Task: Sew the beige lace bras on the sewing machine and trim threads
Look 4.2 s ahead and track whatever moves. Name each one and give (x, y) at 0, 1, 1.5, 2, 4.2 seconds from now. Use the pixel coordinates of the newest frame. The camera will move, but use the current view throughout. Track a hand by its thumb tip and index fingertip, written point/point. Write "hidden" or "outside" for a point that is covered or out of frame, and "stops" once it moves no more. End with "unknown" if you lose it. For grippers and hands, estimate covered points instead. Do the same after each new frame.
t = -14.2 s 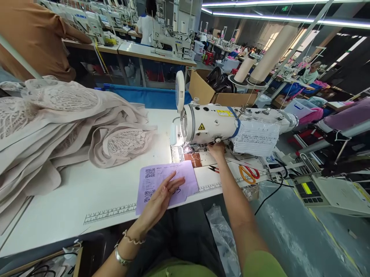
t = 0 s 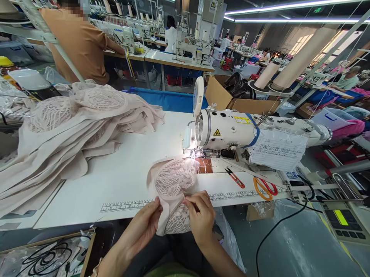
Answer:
beige lace bra: (172, 192) (139, 201) (55, 74) (82, 104) (82, 104)
beige lace bra: hidden (182, 202) (170, 209) (173, 202) (167, 205)
left hand: (167, 200)/(165, 203) (126, 172)/(128, 163) (36, 67)/(71, 72) (135, 149)/(136, 164) (158, 180)/(148, 200)
right hand: (187, 197)/(186, 205) (190, 201)/(191, 210) (180, 207)/(183, 215) (185, 194)/(185, 202) (167, 206)/(180, 217)

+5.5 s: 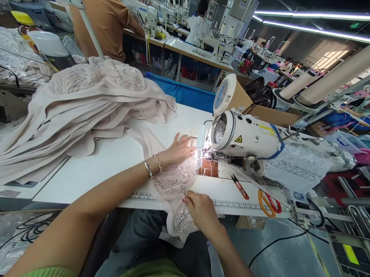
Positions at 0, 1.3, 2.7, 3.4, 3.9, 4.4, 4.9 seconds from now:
beige lace bra: (175, 192) (200, 189) (198, 191) (199, 189) (199, 189) (201, 188) (198, 179)
left hand: (192, 151)/(195, 150) (200, 178)/(203, 177) (203, 175)/(202, 166) (202, 174)/(203, 162) (202, 173)/(203, 160) (194, 174)/(201, 171) (199, 169)/(196, 167)
right hand: (186, 198)/(186, 204) (208, 166)/(208, 169) (208, 165)/(208, 168) (206, 165)/(203, 160) (206, 164)/(203, 161) (208, 166)/(203, 162) (206, 164)/(203, 166)

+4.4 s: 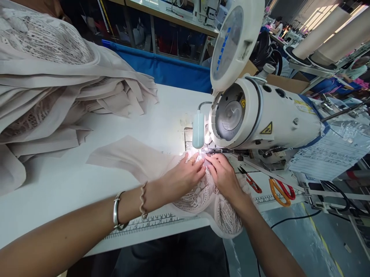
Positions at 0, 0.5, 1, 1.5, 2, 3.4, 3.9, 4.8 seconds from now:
beige lace bra: (205, 192) (201, 183) (199, 183) (201, 175) (200, 168) (205, 171) (205, 170) (203, 163)
left hand: (194, 175)/(202, 169) (201, 171)/(196, 167) (200, 177)/(209, 171) (205, 179)/(204, 171) (206, 178)/(200, 165) (203, 169)/(200, 164) (204, 171)/(199, 168) (206, 173)/(199, 161)
right hand: (211, 163)/(204, 158) (209, 162)/(204, 163) (214, 175)/(215, 179) (213, 165)/(204, 157) (212, 162)/(207, 158) (217, 168)/(218, 165) (223, 172)/(207, 160) (217, 163)/(205, 157)

